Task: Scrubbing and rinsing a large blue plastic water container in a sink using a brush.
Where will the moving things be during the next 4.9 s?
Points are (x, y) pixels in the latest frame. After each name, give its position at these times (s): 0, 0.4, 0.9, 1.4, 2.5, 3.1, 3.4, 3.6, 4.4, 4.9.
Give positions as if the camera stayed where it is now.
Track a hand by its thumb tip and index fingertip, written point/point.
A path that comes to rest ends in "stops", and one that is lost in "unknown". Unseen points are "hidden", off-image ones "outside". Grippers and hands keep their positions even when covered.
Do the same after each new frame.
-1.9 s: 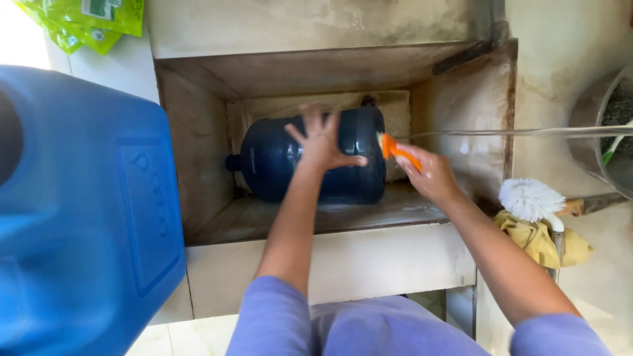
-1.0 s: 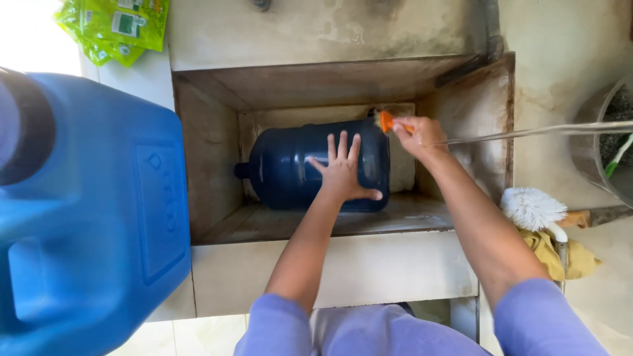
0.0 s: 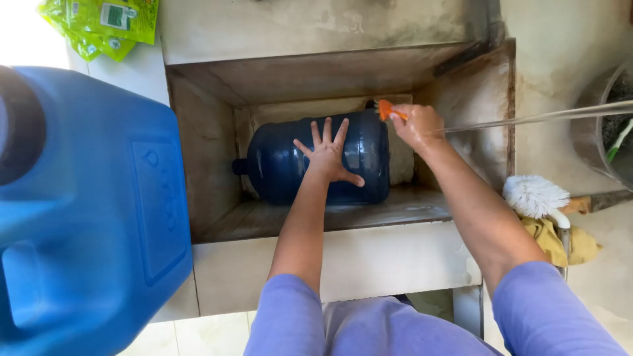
orange scrub brush: (396, 113) (401, 161) (387, 122) (391, 117) (378, 115) (388, 149) (385, 112) (392, 153) (381, 111) (384, 158)
left hand: (361, 189)/(345, 121) (363, 189)/(346, 121) (366, 189)/(347, 121) (367, 189)/(349, 120) (365, 193)/(349, 121) (365, 190)/(348, 120) (365, 190)/(348, 120) (366, 189)/(348, 119) (372, 182)/(355, 117) (364, 181)/(343, 117)
right hand: (392, 121)/(393, 113) (401, 165)/(399, 152) (389, 128)/(387, 119) (389, 119)/(387, 111) (375, 122)/(375, 114) (384, 146)/(382, 137) (382, 118)/(383, 112) (387, 151)/(386, 141) (378, 111)/(380, 106) (382, 158)/(382, 152)

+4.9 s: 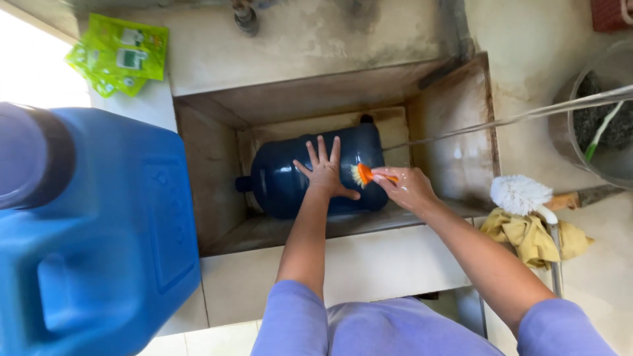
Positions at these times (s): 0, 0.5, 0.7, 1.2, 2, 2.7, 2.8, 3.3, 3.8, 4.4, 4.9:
dark blue round water jug: (316, 173) (315, 175) (317, 177) (317, 177) (313, 180) (299, 190) (297, 191) (286, 188) (267, 175) (281, 182) (278, 185)
orange scrub brush: (377, 177) (379, 193) (383, 147) (387, 139) (394, 168) (361, 203) (364, 180) (349, 170) (299, 162) (311, 208) (334, 175)
left hand: (360, 200)/(336, 139) (357, 203)/(336, 140) (358, 204)/(337, 141) (358, 205)/(337, 142) (397, 181)/(356, 132) (306, 180)/(279, 151) (304, 181)/(279, 155) (264, 184)/(245, 154) (250, 160)/(230, 138) (254, 154)/(245, 135) (265, 167)/(248, 142)
right hand: (375, 177)/(375, 171) (383, 194)/(377, 182) (383, 158)/(381, 147) (385, 147)/(384, 139) (395, 166)/(399, 166) (357, 203)/(353, 190) (356, 188)/(353, 175) (345, 179)/(343, 164) (302, 173)/(300, 160) (314, 210)/(311, 194) (335, 189)/(333, 174)

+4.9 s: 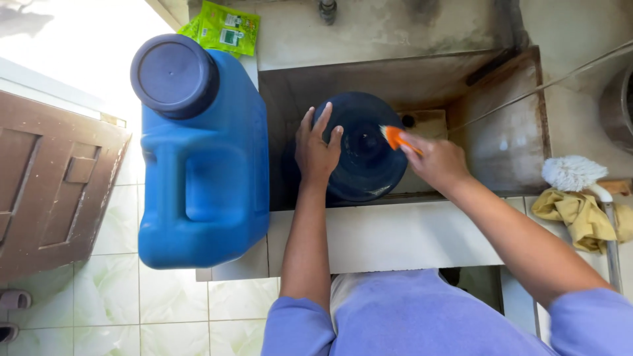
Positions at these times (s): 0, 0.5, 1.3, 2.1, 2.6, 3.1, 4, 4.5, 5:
dark blue round water jug: (352, 148) (353, 154) (352, 151) (352, 156) (356, 153) stops
orange scrub brush: (404, 142) (378, 112) (405, 173) (374, 140) (362, 163) (395, 193) (390, 173) (408, 140) (376, 107)
left hand: (343, 131)/(332, 107) (342, 134)/(329, 109) (339, 128)/(324, 106) (328, 124)/(329, 107) (323, 124)/(329, 108) (325, 122)/(335, 108) (339, 129)/(331, 111) (343, 131)/(334, 112) (353, 140)/(330, 111)
right hand: (404, 154)/(402, 142) (380, 120)/(379, 110) (409, 175)/(406, 165) (369, 149)/(367, 139) (358, 175)/(356, 164) (388, 208)/(382, 193) (392, 184)/(386, 169) (410, 150)/(408, 138) (380, 115)/(380, 106)

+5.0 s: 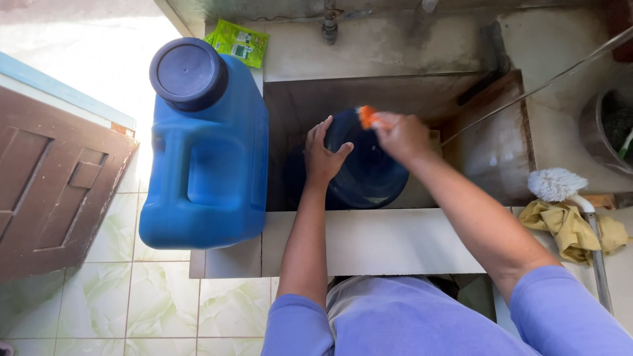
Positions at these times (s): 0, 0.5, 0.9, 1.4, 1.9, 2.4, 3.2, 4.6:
dark blue round water jug: (356, 161) (354, 156) (355, 159) (394, 162) (510, 150) (465, 133) (450, 131) (439, 140)
orange scrub brush: (375, 121) (390, 183) (387, 122) (469, 144) (615, 101) (555, 113) stops
left hand: (351, 147)/(331, 119) (340, 142)/(319, 122) (344, 146)/(319, 125) (404, 152)/(372, 124) (496, 132)/(461, 104) (444, 120)/(444, 102) (494, 124)/(493, 102) (404, 113)/(396, 98)
right hand: (377, 124)/(377, 116) (392, 180)/(392, 170) (388, 128)/(387, 119) (478, 146)/(477, 139) (627, 105)/outside (522, 125)/(527, 104) (480, 127)/(503, 108) (464, 124)/(468, 96)

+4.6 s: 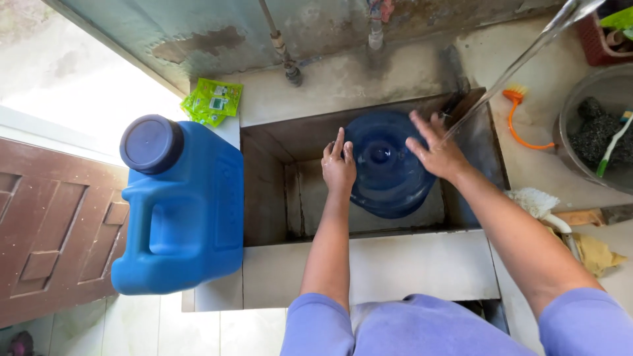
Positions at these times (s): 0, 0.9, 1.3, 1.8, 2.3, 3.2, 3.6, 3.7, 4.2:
dark blue round water jug: (388, 163) (402, 160) (420, 158) (416, 157) (419, 156) (409, 156) (393, 170) (377, 170) (363, 186)
left hand: (350, 142)/(342, 128) (365, 143)/(356, 128) (416, 143)/(377, 114) (384, 138)/(377, 118) (415, 144)/(386, 114) (382, 135)/(374, 119) (362, 139)/(340, 130) (340, 142)/(321, 140) (312, 132)/(310, 139)
right hand: (403, 147)/(406, 119) (440, 129)/(438, 113) (458, 124)/(459, 111) (456, 124)/(458, 111) (459, 125)/(461, 113) (419, 137)/(439, 109) (441, 134)/(420, 143) (426, 147)/(410, 153) (406, 177)/(405, 188)

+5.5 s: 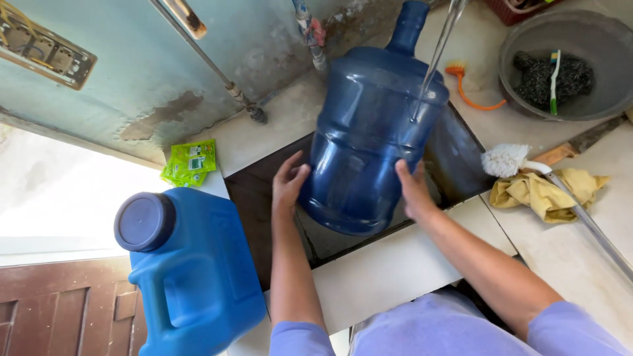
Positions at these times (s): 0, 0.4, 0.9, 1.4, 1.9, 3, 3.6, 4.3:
dark blue round water jug: (374, 133) (414, 138) (423, 155) (417, 154) (418, 154) (419, 151) stops
left hand: (305, 164)/(301, 154) (352, 121)/(357, 126) (415, 157)/(380, 135) (434, 140)/(411, 123) (436, 140)/(407, 125) (435, 139)/(409, 127) (436, 140)/(405, 124) (439, 137)/(408, 121)
right hand: (404, 168)/(410, 148) (477, 122)/(447, 120) (449, 141)/(463, 140) (443, 139)/(464, 137) (442, 138)/(463, 136) (441, 138)/(463, 134) (441, 138)/(463, 133) (446, 134)/(468, 128)

